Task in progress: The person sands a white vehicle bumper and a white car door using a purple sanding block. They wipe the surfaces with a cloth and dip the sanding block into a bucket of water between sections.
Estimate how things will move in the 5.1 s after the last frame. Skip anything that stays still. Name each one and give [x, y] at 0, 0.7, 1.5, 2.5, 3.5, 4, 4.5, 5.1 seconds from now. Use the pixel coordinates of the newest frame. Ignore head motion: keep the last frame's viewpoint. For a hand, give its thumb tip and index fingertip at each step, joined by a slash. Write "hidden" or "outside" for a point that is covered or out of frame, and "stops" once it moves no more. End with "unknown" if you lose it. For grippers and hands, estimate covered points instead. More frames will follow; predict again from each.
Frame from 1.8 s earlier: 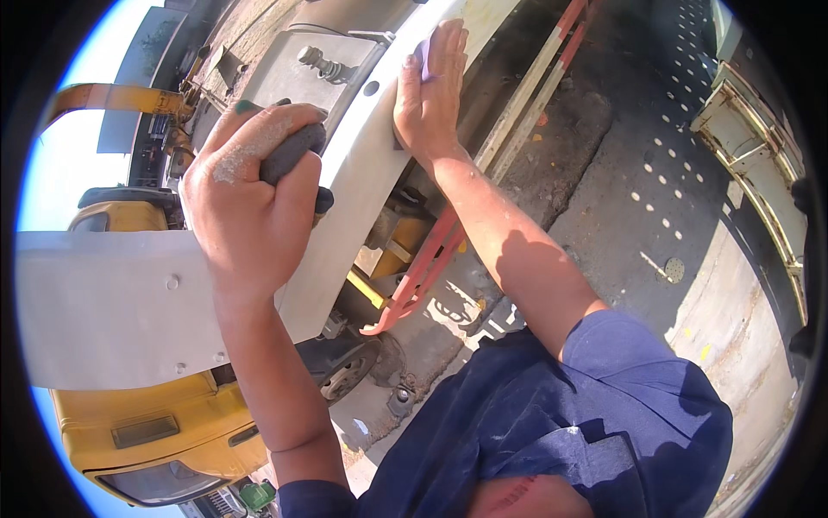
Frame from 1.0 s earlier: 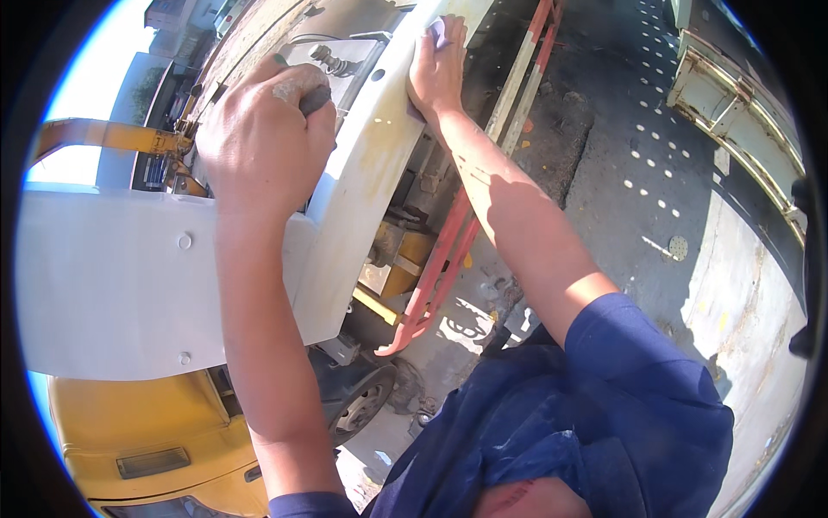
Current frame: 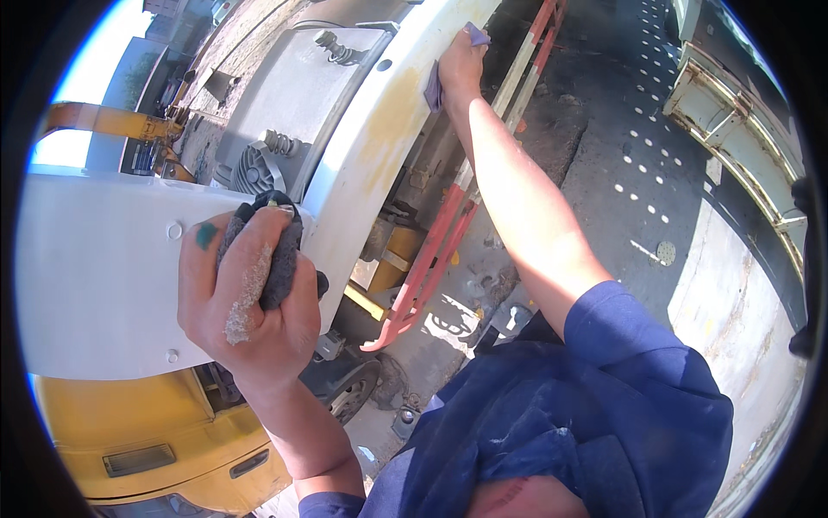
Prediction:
purple sandpaper sheet: [437, 80] [363, 202] [346, 305] [339, 269] [355, 246] [398, 201] [437, 199] [513, 313]
grey and yellow cloth: [269, 249] [218, 335] [222, 360] [238, 392] [254, 392] [215, 397] [131, 352] [81, 262]
left hand: [288, 258]/[277, 217] [228, 329]/[206, 302] [220, 349]/[204, 328] [247, 389]/[223, 370] [265, 389]/[240, 376] [227, 398]/[199, 384] [151, 360]/[131, 341] [97, 291]/[85, 262]
right hand: [467, 31]/[464, 29] [336, 197]/[356, 137] [334, 352]/[303, 343] [344, 324]/[307, 335] [349, 302]/[310, 292] [415, 197]/[401, 179] [438, 203]/[432, 186] [506, 317]/[507, 300]

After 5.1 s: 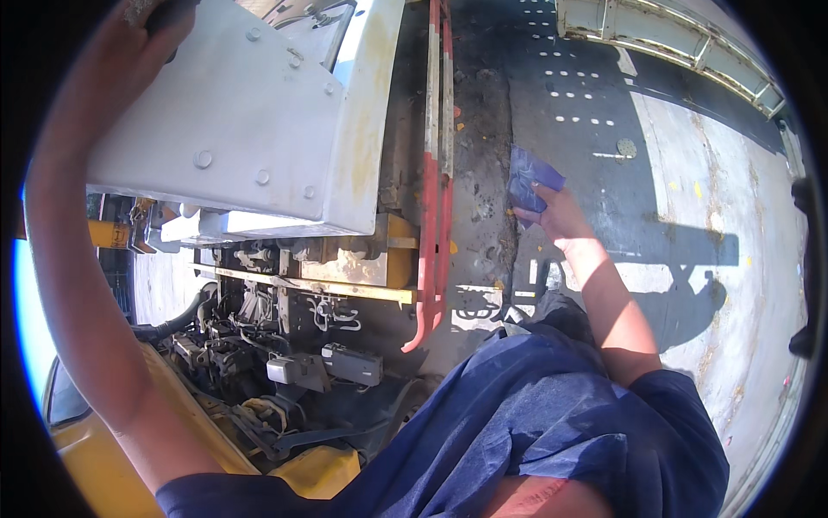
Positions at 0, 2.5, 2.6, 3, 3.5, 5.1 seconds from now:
purple sandpaper sheet: [532, 180] [363, 151] [374, 111] [378, 76] [381, 44] [395, 13]
grey and yellow cloth: [168, 18] hidden hidden [154, 36] [135, 57] [126, 65]
right hand: [528, 181]/[521, 176] [343, 205]/[344, 147] [344, 165]/[354, 111] [353, 105]/[369, 69] [349, 64]/[365, 35] [364, 16]/[377, 2]

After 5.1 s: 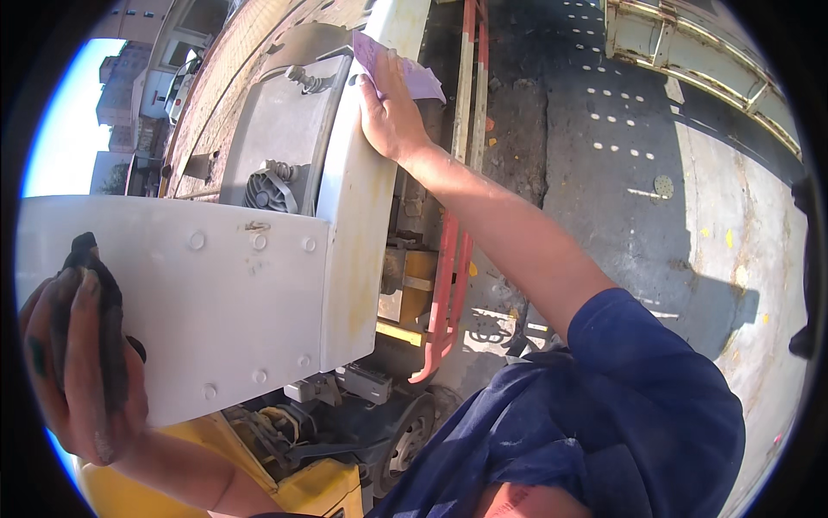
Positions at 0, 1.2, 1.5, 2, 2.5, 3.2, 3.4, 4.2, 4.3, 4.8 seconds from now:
purple sandpaper sheet: [399, 73] [416, 96] [384, 140] [397, 67] [411, 23] [380, 67] outside [399, 22] outside outside
grey and yellow cloth: [93, 311] [90, 321] [90, 343] [95, 348] [101, 353] [325, 133] [328, 126] [325, 139] [325, 135] [335, 123]
left hand: [93, 330]/[83, 294] [102, 341]/[87, 309] [100, 360]/[83, 327] [100, 362]/[81, 326] [110, 372]/[89, 337] [334, 144]/[323, 107] [335, 141]/[326, 105] [332, 151]/[322, 113] [331, 149]/[321, 111] [336, 136]/[329, 97]
right hand: [358, 84]/[377, 53] [385, 96]/[408, 79] [371, 160]/[393, 125] [380, 78]/[400, 60] [385, 29]/[405, 14] [363, 105]/[360, 54] [379, 8]/outside [379, 34]/[395, 12] outside outside

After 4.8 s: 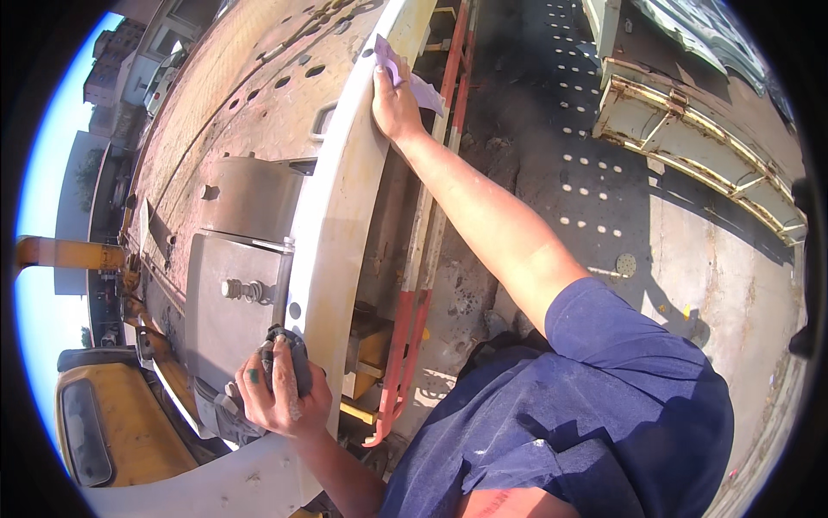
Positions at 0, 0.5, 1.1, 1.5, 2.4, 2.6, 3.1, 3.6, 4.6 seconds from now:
purple sandpaper sheet: [404, 75] [410, 67] [392, 70] [410, 33] [399, 33] [392, 43] [407, 15] outside outside
grey and yellow cloth: [288, 360] [292, 368] [310, 192] [306, 192] [317, 185] [319, 185] [321, 167] [361, 64] [349, 72]
left hand: [291, 364]/[277, 334] [298, 369]/[283, 343] [312, 203]/[306, 164] [311, 202]/[300, 169] [322, 195]/[313, 160] [326, 195]/[313, 163] [331, 181]/[317, 146] [361, 75]/[359, 49] [354, 79]/[341, 60]
right hand: [373, 68]/[387, 51] [389, 64]/[391, 57] [364, 76]/[382, 53] [378, 36]/[393, 20] [368, 62]/[376, 27] [374, 66]/[381, 33] [392, 23]/[402, 7] [391, 4]/outside outside

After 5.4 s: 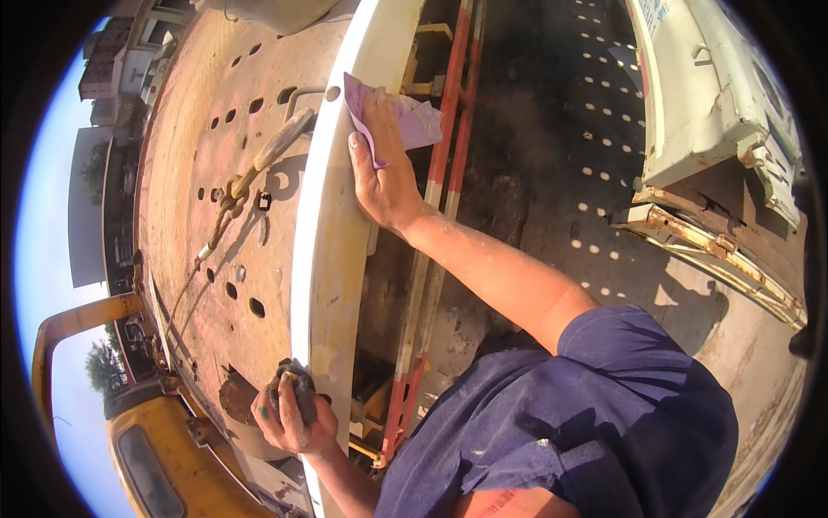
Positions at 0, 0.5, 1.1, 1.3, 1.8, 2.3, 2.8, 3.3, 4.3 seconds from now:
purple sandpaper sheet: [392, 119] [375, 104] [376, 123] [387, 122] [371, 128] [414, 78] [412, 100] [480, 248] [528, 228]
grey and yellow cloth: [295, 391] [294, 391] [294, 392] [295, 392] [296, 393] [296, 388] [298, 389] [342, 409] [346, 515]
left hand: [303, 391]/[280, 373] [300, 394]/[280, 376] [301, 395]/[279, 377] [304, 390]/[280, 375] [304, 397]/[281, 380] [303, 390]/[278, 373] [308, 392]/[285, 372] [356, 408]/[337, 415] [345, 509]/[337, 506]
right hand: [352, 141]/[368, 97] [353, 127]/[370, 84] [351, 148]/[364, 104] [348, 145]/[364, 100] [354, 153]/[364, 103] [390, 91]/[407, 64] [374, 102]/[374, 72] [468, 264]/[459, 239] [527, 234]/[534, 227]

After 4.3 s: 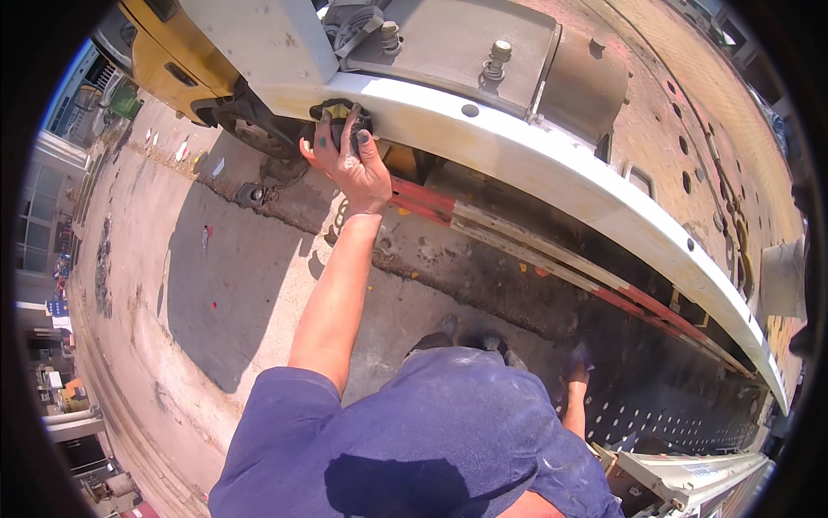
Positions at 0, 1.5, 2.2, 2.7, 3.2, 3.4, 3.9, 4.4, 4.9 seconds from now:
purple sandpaper sheet: [580, 357] [569, 382] [594, 411] [580, 416] [645, 387] [674, 385] [674, 429] [689, 428] [710, 426]
grey and yellow cloth: [340, 126] [560, 181] [721, 283] [726, 315] [756, 342] [765, 347] [774, 364] [778, 375] [781, 382]
left hand: [371, 132]/[355, 112] [595, 216]/[590, 174] [700, 323]/[711, 317] [700, 321]/[705, 317] [733, 347]/[733, 346] [746, 352]/[746, 353] [759, 370]/[760, 371] [764, 380]/[765, 380] [770, 388]/[770, 387]
right hand: [579, 358]/[575, 361] [565, 389]/[558, 389] [597, 413]/[578, 419] [587, 419]/[569, 416] [649, 391]/[636, 385] [679, 389]/[667, 383] [678, 433]/[672, 424] [693, 431]/[687, 425] [713, 430]/[708, 424]

